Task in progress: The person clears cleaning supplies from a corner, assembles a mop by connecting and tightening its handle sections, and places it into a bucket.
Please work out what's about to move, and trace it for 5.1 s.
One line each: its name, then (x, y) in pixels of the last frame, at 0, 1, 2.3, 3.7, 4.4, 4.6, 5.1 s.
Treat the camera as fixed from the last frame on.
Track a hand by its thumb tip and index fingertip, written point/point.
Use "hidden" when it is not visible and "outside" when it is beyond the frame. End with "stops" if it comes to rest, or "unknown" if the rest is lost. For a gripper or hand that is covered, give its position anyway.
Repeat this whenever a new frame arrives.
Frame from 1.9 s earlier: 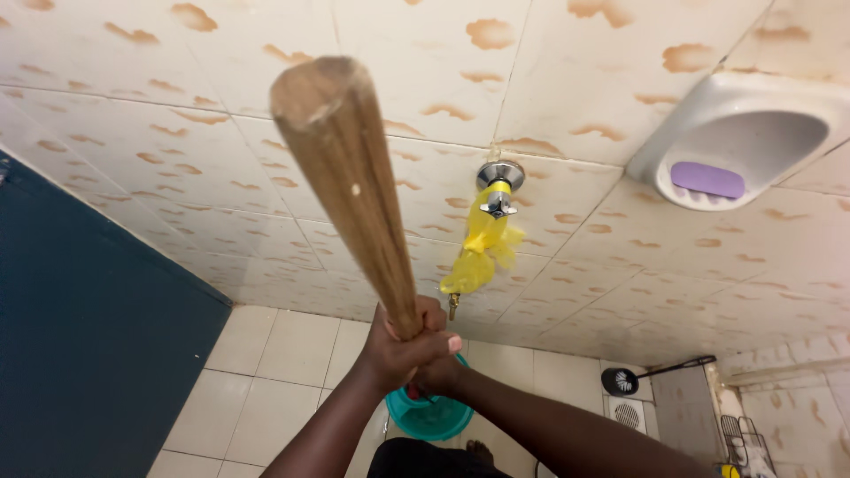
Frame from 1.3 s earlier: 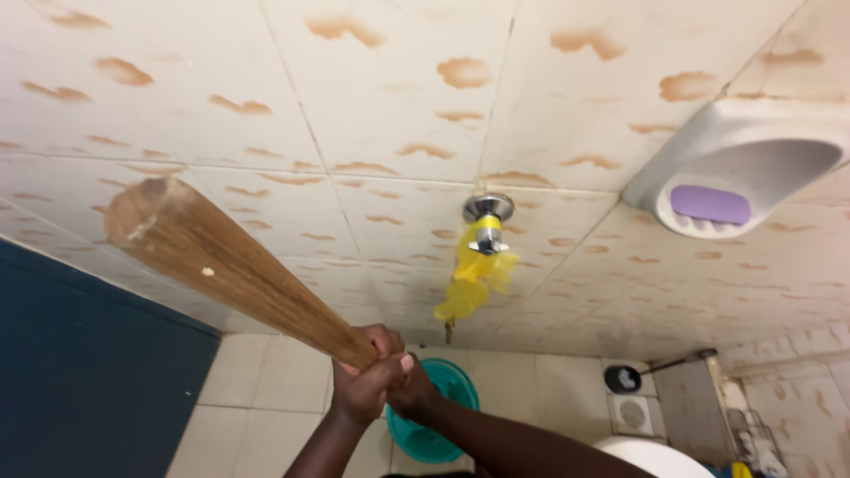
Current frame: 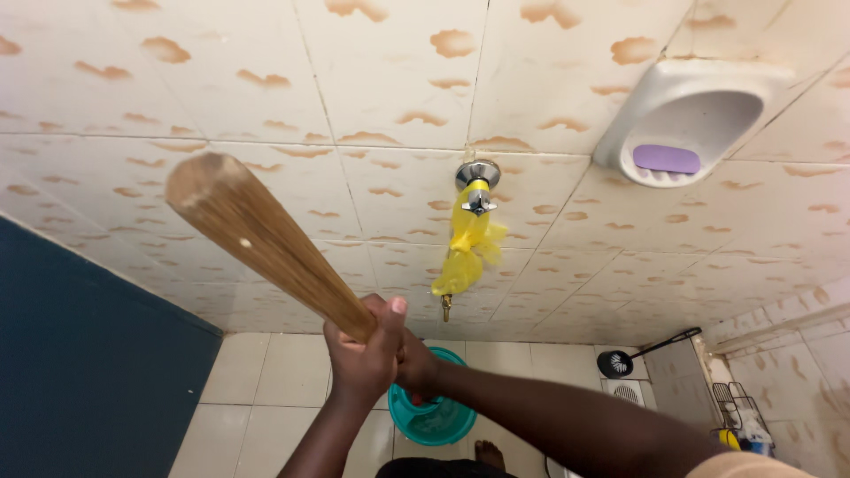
mop with wooden handle: (339, 308) (375, 304) (254, 325) (342, 240) (393, 299) (376, 221) (423, 272)
left hand: (398, 304)/(386, 339) (364, 344)/(370, 297) (296, 365)/(292, 377) (397, 305)/(391, 296) (422, 296)/(415, 297) (425, 294)/(419, 282) (447, 318)/(424, 320)
right hand: (370, 368)/(356, 331) (364, 350)/(388, 350) (137, 159)/(207, 228) (297, 244)/(319, 252) (315, 268)/(330, 274) (324, 219)/(337, 224) (350, 158)/(320, 85)

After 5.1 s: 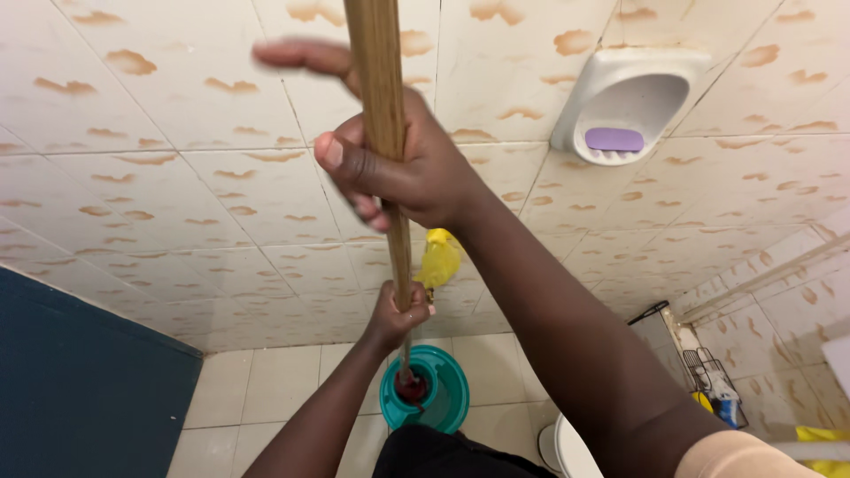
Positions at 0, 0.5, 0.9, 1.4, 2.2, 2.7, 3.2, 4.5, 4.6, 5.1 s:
mop with wooden handle: (400, 259) (439, 236) (462, 258) (491, 254) (479, 252) (468, 232) (481, 233) (262, 266) (234, 266) (57, 477)
left hand: (428, 307)/(406, 310) (455, 308)/(433, 308) (463, 315)/(445, 324) (473, 323)/(454, 324) (441, 296)/(446, 274) (464, 286)/(456, 281) (485, 283)/(462, 288) (330, 303)/(317, 341) (299, 303)/(284, 343) outside
right hand: (320, 146)/(288, 85) (437, 14)/(418, 63) (474, 101)/(475, 136) (514, 119)/(535, 128) (514, 89)/(524, 108) (478, 88)/(487, 107) (513, 85)/(520, 104) outside outside outside

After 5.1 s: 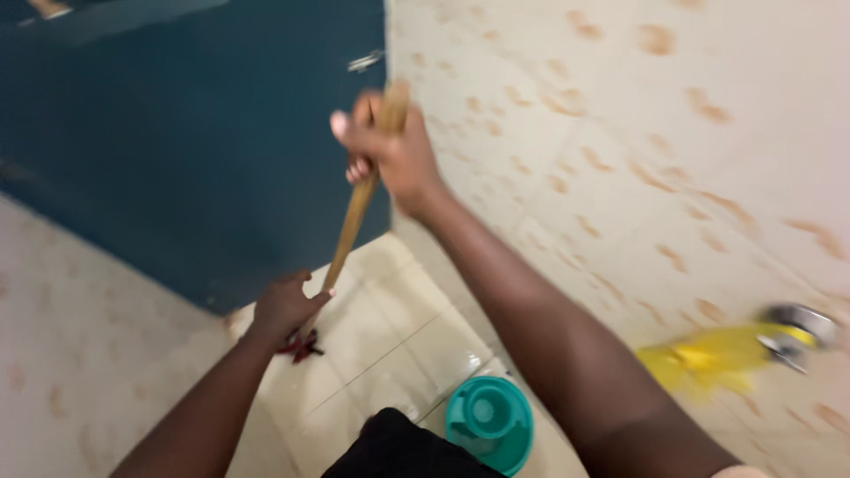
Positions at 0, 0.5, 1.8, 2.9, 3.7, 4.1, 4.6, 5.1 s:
mop with wooden handle: (345, 242) (346, 235) (309, 259) (428, 210) (390, 218) (461, 215) (385, 281) (364, 302)
left hand: (330, 294)/(305, 279) (96, 343)/(78, 333) (326, 303)/(326, 317) (422, 239)/(422, 241) (382, 246)/(382, 255) (465, 250)/(457, 257) (382, 311)/(374, 315) (379, 321)/(370, 320)
right hand: (345, 124)/(371, 143) (391, 152)/(401, 156) (263, 179)/(281, 175) (447, 152)/(461, 160) (403, 135)/(418, 140) (456, 128)/(476, 140) (404, 207)/(419, 214) (355, 254)/(380, 238)

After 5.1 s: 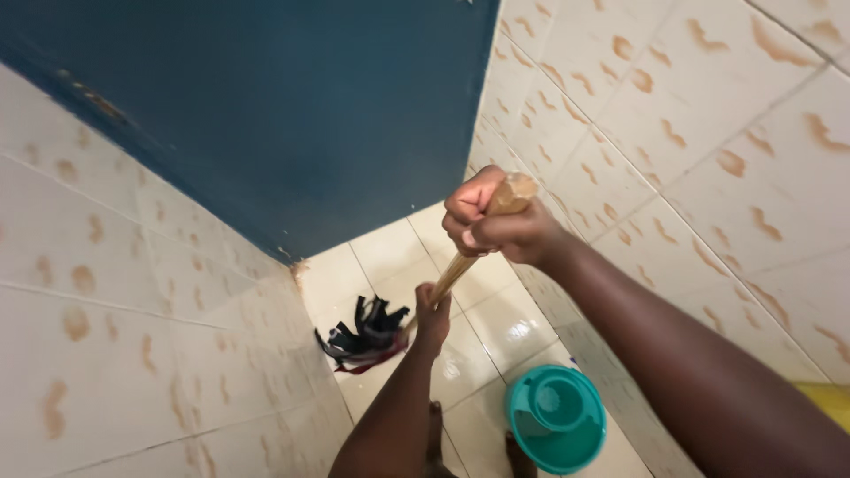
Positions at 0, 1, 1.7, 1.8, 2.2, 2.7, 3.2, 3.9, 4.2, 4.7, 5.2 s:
mop with wooden handle: (449, 278) (529, 321) (604, 321) (620, 325) (615, 326) (494, 399) (581, 373) outside (557, 395) (638, 393) outside
left hand: (449, 292)/(439, 290) (487, 329)/(479, 332) (564, 305)/(561, 307) (592, 310)/(587, 311) (566, 358)/(558, 353) (465, 413)/(459, 416) (609, 415)/(593, 428) outside outside outside/(624, 476) outside
right hand: (478, 234)/(511, 217) (642, 269)/(662, 274) (701, 334)/(740, 314) (702, 333)/(746, 321) (723, 256)/(755, 266) (553, 385)/(572, 376) (587, 471)/(570, 432) outside outside/(646, 454) outside outside

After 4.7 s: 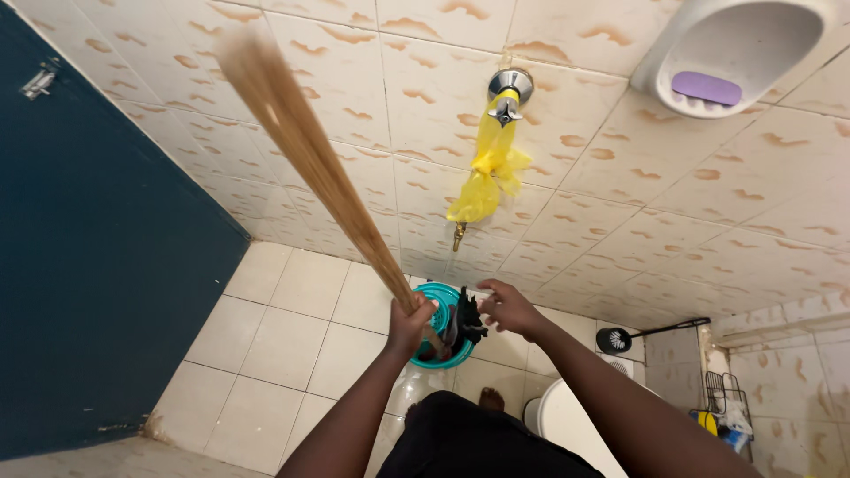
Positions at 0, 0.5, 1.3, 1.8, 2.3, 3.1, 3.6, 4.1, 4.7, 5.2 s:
mop with wooden handle: (385, 266) (422, 311) (422, 281) (362, 290) (342, 299) (314, 315) (325, 288) (275, 273) (293, 275) (299, 268)
left hand: (432, 306)/(417, 319) (454, 328)/(444, 330) (463, 337)/(461, 339) (461, 337)/(457, 323) (389, 290)/(391, 309) (208, 317)/(246, 334) (300, 255)/(302, 275) (317, 262)/(326, 278) (353, 265)/(349, 284) (333, 260)/(333, 275)
right hand: (479, 302)/(478, 288) (420, 296)/(381, 301) (469, 264)/(425, 303) (440, 274)/(407, 326) (423, 279)/(410, 279) (372, 324)/(358, 301) (384, 315)/(380, 305) (385, 307)/(386, 291) (373, 328)/(374, 315) (369, 323)/(369, 311)

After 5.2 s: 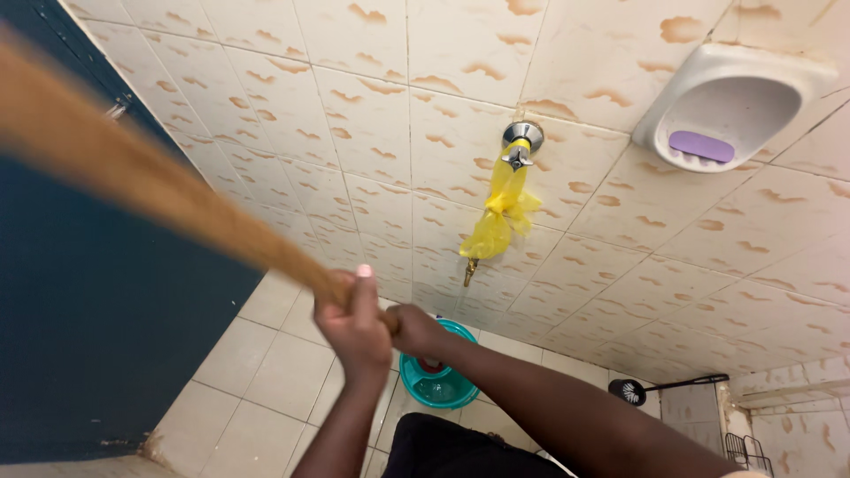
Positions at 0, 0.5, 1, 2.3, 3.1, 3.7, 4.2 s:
mop with wooden handle: (323, 283) (329, 272) (316, 283) (342, 260) (352, 259) (389, 237) (388, 259)
left hand: (356, 275)/(355, 289) (389, 281)/(374, 299) (346, 273)/(334, 276) (375, 245)/(365, 270) (398, 236)/(389, 267) (433, 233)/(418, 249) (440, 274)/(423, 281)
right hand: (380, 343)/(381, 333) (379, 343)/(389, 336) (380, 333)/(386, 325) (383, 341)/(407, 336) (401, 330)/(413, 335) (408, 315)/(412, 322) (406, 327)/(397, 318)

